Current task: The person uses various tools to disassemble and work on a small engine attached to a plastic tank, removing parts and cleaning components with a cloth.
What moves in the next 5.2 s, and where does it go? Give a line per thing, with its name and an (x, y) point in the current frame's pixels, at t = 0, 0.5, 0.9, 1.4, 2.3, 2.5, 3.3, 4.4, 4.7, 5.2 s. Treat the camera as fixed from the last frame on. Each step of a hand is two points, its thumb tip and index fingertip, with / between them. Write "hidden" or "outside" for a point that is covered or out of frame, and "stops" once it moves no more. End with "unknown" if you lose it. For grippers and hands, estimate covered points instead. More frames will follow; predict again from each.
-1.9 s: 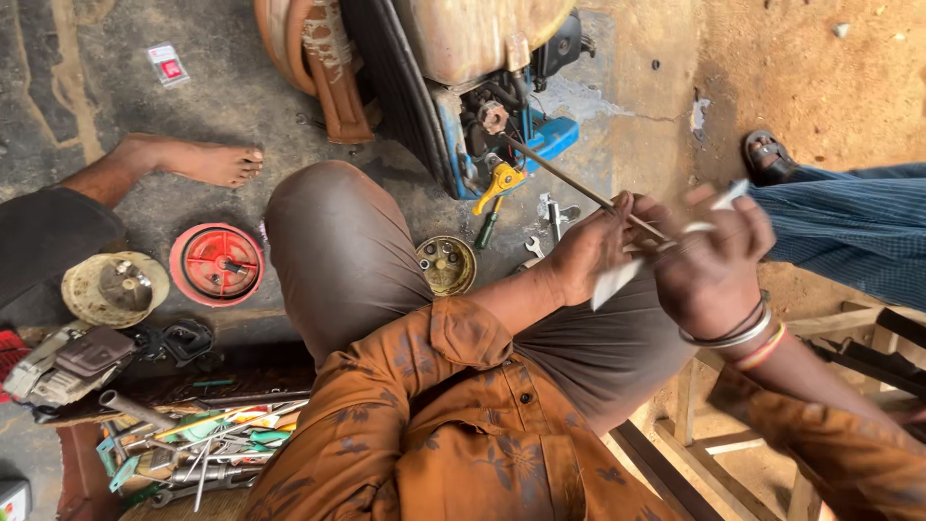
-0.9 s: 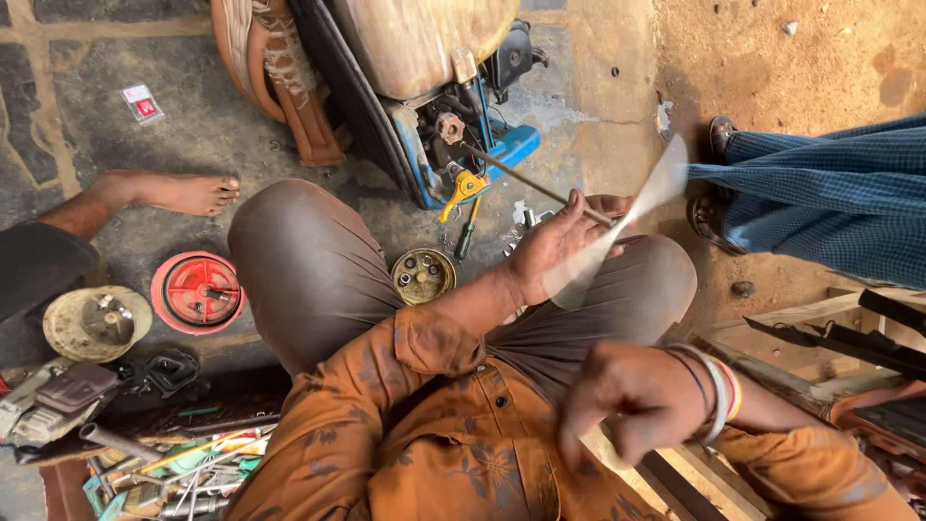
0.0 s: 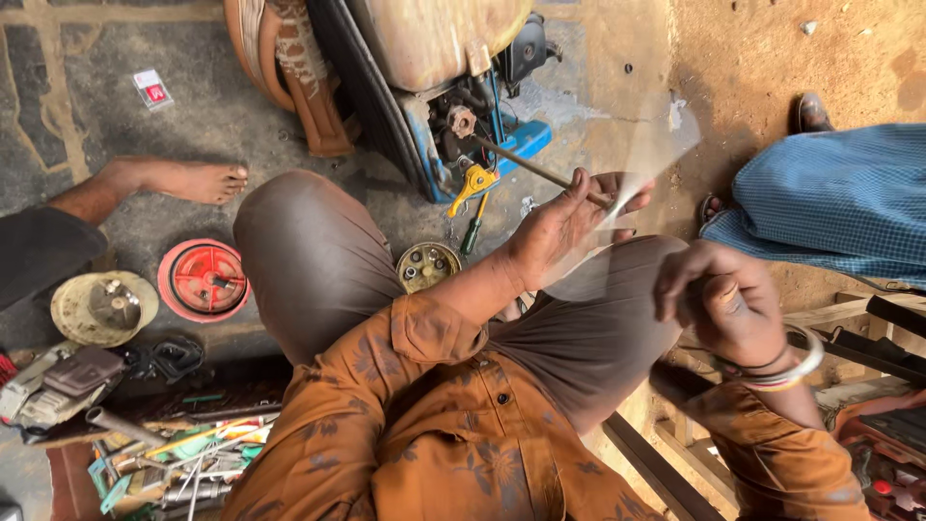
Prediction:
metal T-handle socket wrench: (557, 181) (560, 178) (553, 177) (554, 181) (544, 195) (551, 187) (526, 183) (514, 184) (518, 182) (525, 176)
left hand: (581, 164)/(638, 175) (595, 174)/(645, 179) (577, 167)/(618, 170) (490, 149)/(501, 151) (487, 150)/(495, 160) (486, 153)/(500, 160) (538, 190)/(573, 188) (543, 182)/(574, 196) (541, 173)/(589, 190) (554, 171)/(603, 182)
right hand: (721, 306)/(666, 313) (744, 228)/(732, 236) (586, 254)/(619, 171) (583, 182)/(566, 181) (574, 186)/(540, 192) (594, 173)/(550, 185) (558, 240)/(563, 197) (625, 214)/(637, 208) (593, 363)/(568, 341) (745, 217)/(716, 243)

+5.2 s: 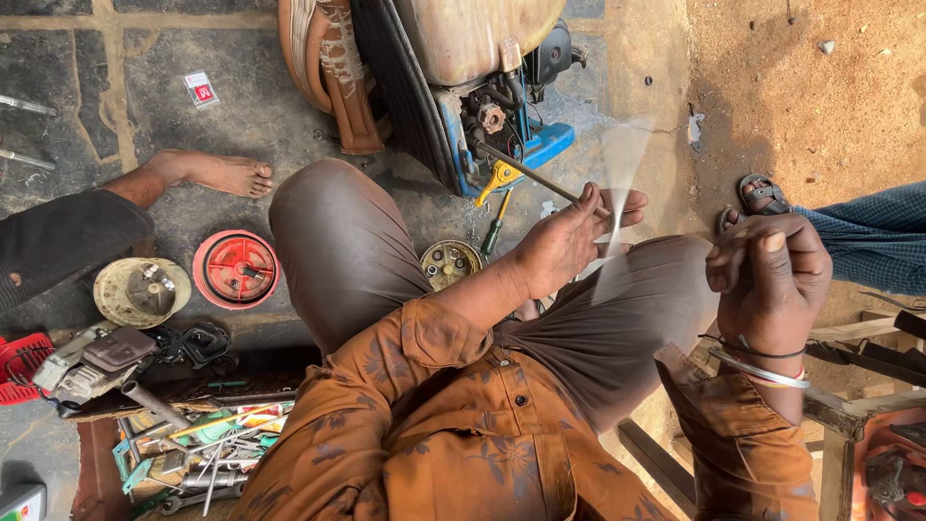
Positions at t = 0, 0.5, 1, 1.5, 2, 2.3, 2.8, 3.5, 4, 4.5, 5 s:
metal T-handle socket wrench: (558, 190) (557, 187) (567, 190) (593, 188) (603, 196) (606, 196) (611, 192) (596, 200) (585, 195) (291, 201) (268, 220)
left hand: (588, 185)/(635, 198) (598, 202)/(633, 215) (589, 177)/(639, 196) (534, 152)/(549, 157) (545, 160)/(551, 162) (545, 158)/(550, 162) (547, 155)/(552, 161) (619, 203)/(644, 225) (618, 193)/(649, 214) (305, 348)/(332, 313) (283, 292)/(275, 289)
right hand: (782, 231)/(751, 257) (708, 219)/(704, 219) (688, 237)/(682, 210) (630, 212)/(642, 190) (664, 233)/(658, 216) (672, 233)/(667, 212) (680, 229)/(675, 217) (739, 205)/(733, 183) (902, 208)/(839, 219) (499, 144)/(488, 139) (479, 146)/(483, 112)

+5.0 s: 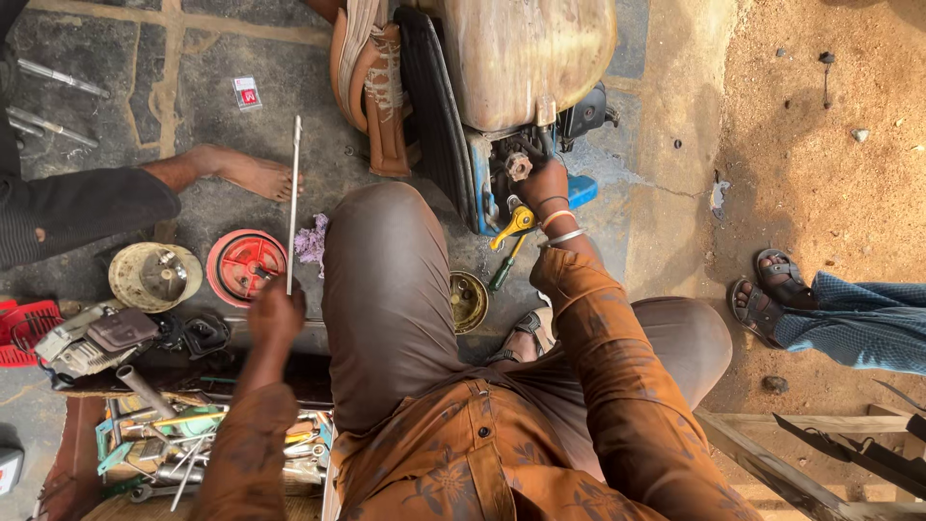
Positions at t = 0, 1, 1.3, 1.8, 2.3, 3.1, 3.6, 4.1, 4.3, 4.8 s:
metal T-handle socket wrench: (294, 217) (359, 166) stops
metal pump assembly with knob and orange pipe: (515, 171) (515, 171) (515, 171) (509, 155) (511, 163) (525, 175) (529, 186) (520, 180) stops
left hand: (297, 289)/(290, 285) (466, 157)/(463, 109) (518, 170)/(531, 146) (501, 134)/(507, 122) (511, 155)/(519, 142) (510, 169)/(515, 161) (507, 164)/(508, 154) (495, 145)/(497, 137) (506, 154)/(502, 143) (519, 263)/(507, 219)
right hand: (508, 175)/(517, 143) (544, 177)/(552, 179) (552, 178)/(551, 179) (508, 176)/(500, 154) (493, 191)/(493, 172) (493, 197)/(495, 163) (532, 194)/(539, 171) (517, 193)/(520, 180) (539, 187)/(540, 177) (485, 253)/(479, 260)

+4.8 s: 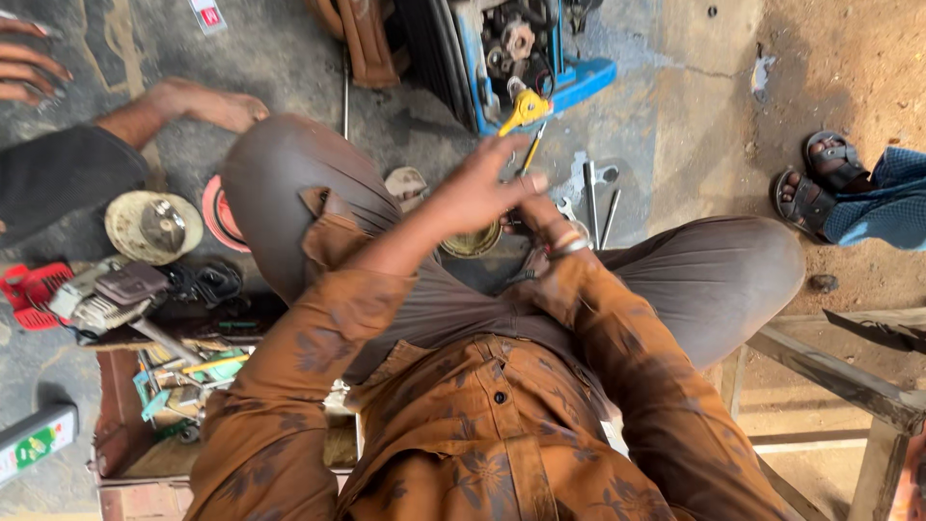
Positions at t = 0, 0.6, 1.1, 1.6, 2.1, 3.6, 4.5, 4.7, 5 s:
metal pump assembly with knob and orange pipe: (515, 51) (515, 51) (515, 51) (515, 51) (558, 41) (544, 53) (545, 38) (548, 13) (561, 5)
left hand: (542, 180)/(524, 132) (502, 133)/(505, 93) (495, 82)/(493, 44) outside (534, 48)/(538, 31) (521, 49)/(537, 31) (546, 40)/outside (549, 39)/outside (521, 7)/outside
right hand: (506, 182)/(499, 191) (492, 208)/(493, 202) (553, 141)/(549, 139) (525, 72)/outside (534, 62)/outside (535, 59)/outside (485, 81)/(491, 48) (495, 69)/(493, 60) (526, 51)/(521, 37)

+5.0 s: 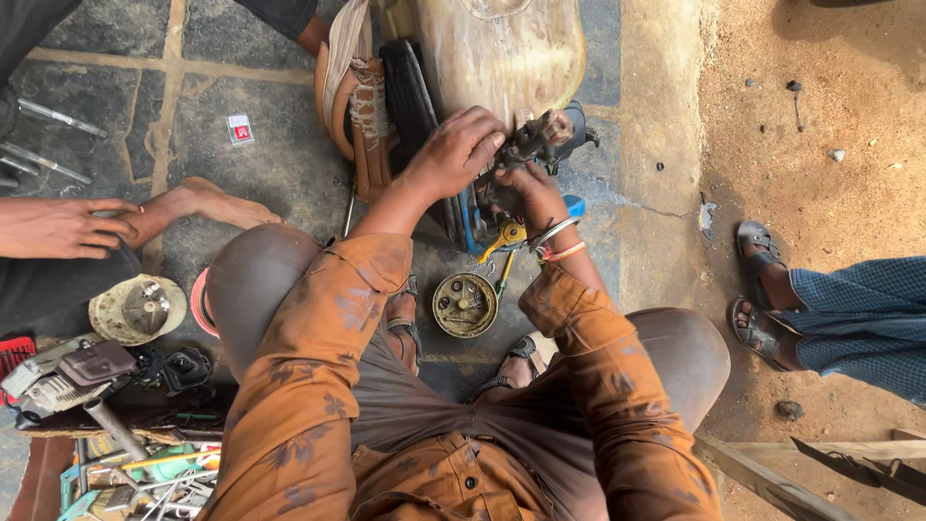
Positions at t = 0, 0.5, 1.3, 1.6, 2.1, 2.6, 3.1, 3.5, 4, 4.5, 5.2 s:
purple and blue cloth rag: (328, 251) (328, 251) (328, 251) (328, 251) (331, 270) (354, 141) (685, 239) (588, 216) (496, 216) (474, 205) (467, 207)
metal pump assembly with knob and orange pipe: (532, 145) (554, 154) (496, 182) (496, 182) (496, 182) (496, 182) (481, 199) (466, 159) (492, 131) (478, 127) (476, 127)
left hand: (501, 144)/(498, 131) (524, 194)/(524, 156) (402, 191)/(400, 143) (226, 308)/(207, 292) (331, 265)/(331, 251) (318, 173)/(313, 136) (468, 207)/(449, 217) (431, 117)/(447, 140) (470, 59)/(478, 84) (470, 53)/(475, 75) (469, 50)/(472, 74)
right hand: (505, 175)/(501, 165) (558, 156)/(539, 170) (542, 233)/(533, 228) (572, 258)/(563, 253) (648, 283)/(642, 277) (508, 231)/(553, 136) (713, 201)/(703, 202) (593, 215)/(609, 192) (505, 215)/(496, 187) (486, 192)/(481, 187) (477, 203)/(465, 187)

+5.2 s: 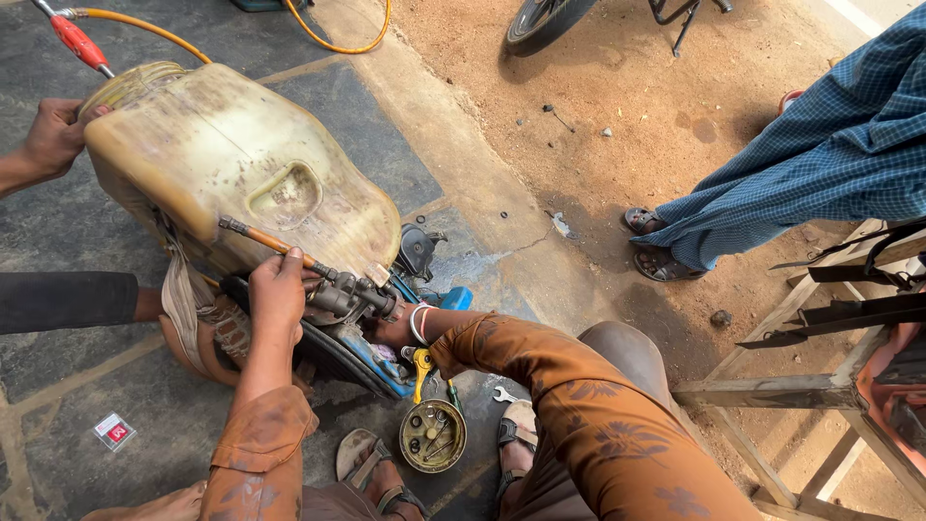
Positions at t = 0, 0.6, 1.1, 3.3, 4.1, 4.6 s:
purple and blue cloth rag: (379, 349) (371, 344) hidden (474, 447) (453, 321) (452, 335)
metal pump assembly with knob and orange pipe: (342, 294) (335, 293) (340, 293) (341, 269) stops
left hand: (294, 248)/(309, 262) (292, 251)/(307, 263) (296, 250)/(310, 262) (287, 231)/(286, 235) stops
right hand: (385, 342)/(365, 336) (369, 337)/(362, 333) (381, 359)/(372, 350) (442, 425)/(456, 407) (453, 313)/(436, 281) (432, 322)/(427, 317)

